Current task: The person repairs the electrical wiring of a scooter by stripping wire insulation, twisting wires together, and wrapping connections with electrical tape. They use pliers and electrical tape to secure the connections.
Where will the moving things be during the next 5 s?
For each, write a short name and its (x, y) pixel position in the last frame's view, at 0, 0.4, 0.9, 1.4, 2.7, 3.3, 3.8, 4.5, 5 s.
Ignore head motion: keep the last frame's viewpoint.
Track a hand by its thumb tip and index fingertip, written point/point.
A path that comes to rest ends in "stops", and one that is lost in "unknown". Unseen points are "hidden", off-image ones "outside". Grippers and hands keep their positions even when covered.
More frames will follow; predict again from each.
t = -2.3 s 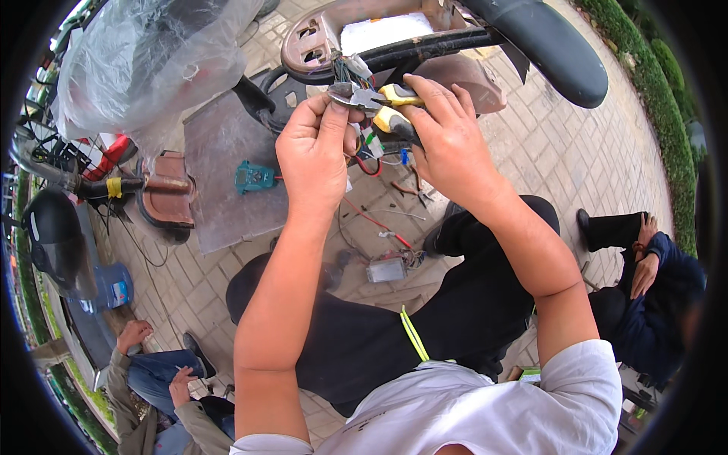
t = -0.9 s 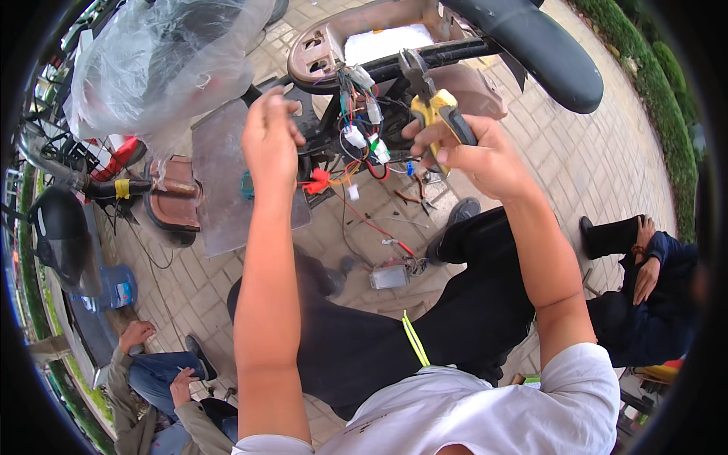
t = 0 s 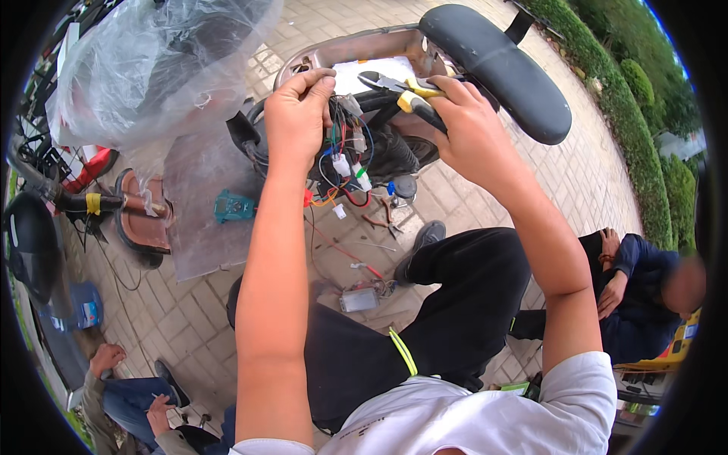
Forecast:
yellow and black cutting pliers: (412, 97) (496, 64) (513, 57) (513, 57) (513, 57) (519, 51) (445, 67) (388, 94) (385, 95)
left hand: (333, 79)/(335, 76) (315, 101)/(316, 95) (343, 119)/(327, 119) (328, 102)/(324, 101) (343, 100)/(339, 91) (335, 91)/(332, 92) (338, 92)/(340, 85) (348, 93)/(346, 95) (348, 90)/(353, 94)
right hand: (435, 126)/(431, 103) (487, 94)/(492, 77) (373, 76)/(378, 57) (359, 81)/(371, 80) (353, 90)/(357, 86) (513, 62)/(529, 57) (449, 94)/(459, 82) (407, 121)/(414, 95) (409, 121)/(420, 104)

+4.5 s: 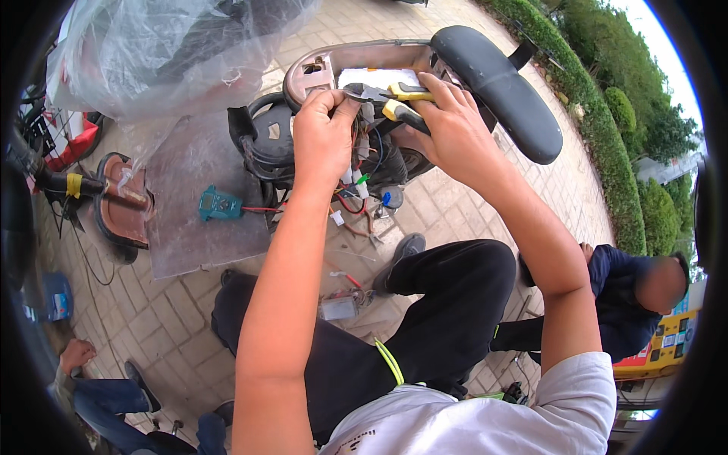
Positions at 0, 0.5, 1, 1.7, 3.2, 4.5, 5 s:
yellow and black cutting pliers: (398, 102) (395, 103) (422, 102) (514, 71) (524, 79) stops
bundle of scooter wires with connectors: (359, 136) (360, 137) (360, 140) (357, 142) (345, 141) stops
left hand: (356, 98)/(351, 99) (358, 94)/(360, 99) (358, 99)/(367, 105) (357, 161)/(351, 138) (332, 116)/(329, 103) (325, 114)/(330, 118) (321, 112)/(324, 118)
right hand: (410, 131)/(419, 107) (412, 131)/(424, 116) (430, 97)/(414, 121) (491, 90)/(504, 80) (348, 111)/(348, 105) (341, 118)/(336, 112) (347, 121)/(346, 110)

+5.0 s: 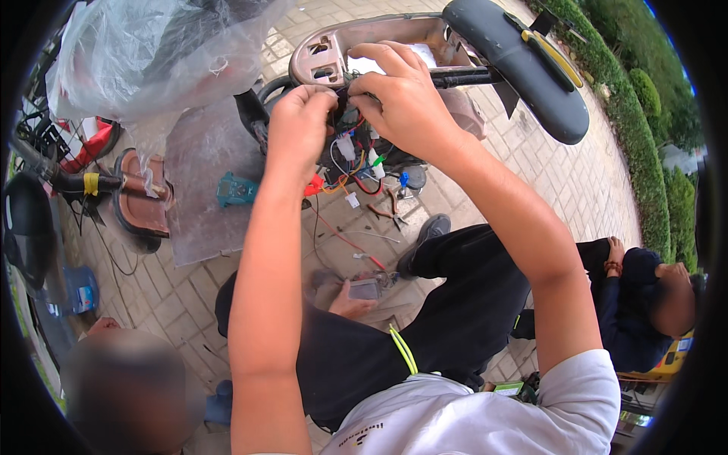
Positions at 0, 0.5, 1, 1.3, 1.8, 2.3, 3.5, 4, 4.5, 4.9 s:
bundle of scooter wires with connectors: (353, 121) (359, 122) (360, 122) (363, 122) (367, 120) (380, 114) stops
left hand: (330, 92)/(334, 99) (336, 93)/(344, 98) (346, 95)/(347, 94) (352, 108)/(357, 92) (367, 104)/(374, 94) (376, 102)/(380, 92) (373, 102)/(379, 94) (374, 103)/(381, 96) (369, 102)/(375, 93) (369, 101)/(375, 93)
right hand: (358, 100)/(357, 89) (359, 102)/(357, 91) (363, 97)/(364, 91) (365, 102)/(366, 96) (371, 93)/(380, 90) (395, 90)/(392, 78) (395, 95)/(375, 88) (378, 93)/(388, 93) (389, 95)/(381, 85) (379, 91)/(385, 94)

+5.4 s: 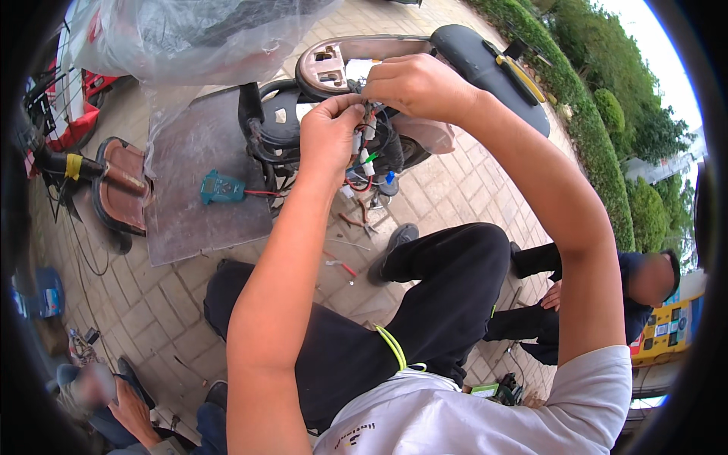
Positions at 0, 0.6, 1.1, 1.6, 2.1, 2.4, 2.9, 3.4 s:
bundle of scooter wires with connectors: (370, 121) (367, 121) (363, 127) (350, 121) (340, 128) (346, 128) stops
left hand: (362, 106)/(368, 99) (358, 109)/(364, 105) (358, 107)/(363, 105) (348, 98)/(352, 101) (322, 101)/(326, 107) (323, 94)/(323, 108) (330, 93)/(334, 101) unknown
right hand: (381, 98)/(373, 94) (375, 97)/(374, 101) (365, 100)/(374, 96) (364, 99)/(370, 117) (350, 106)/(355, 119) (360, 113)/(361, 122) (396, 119)/(390, 128) (370, 303)/(367, 284)

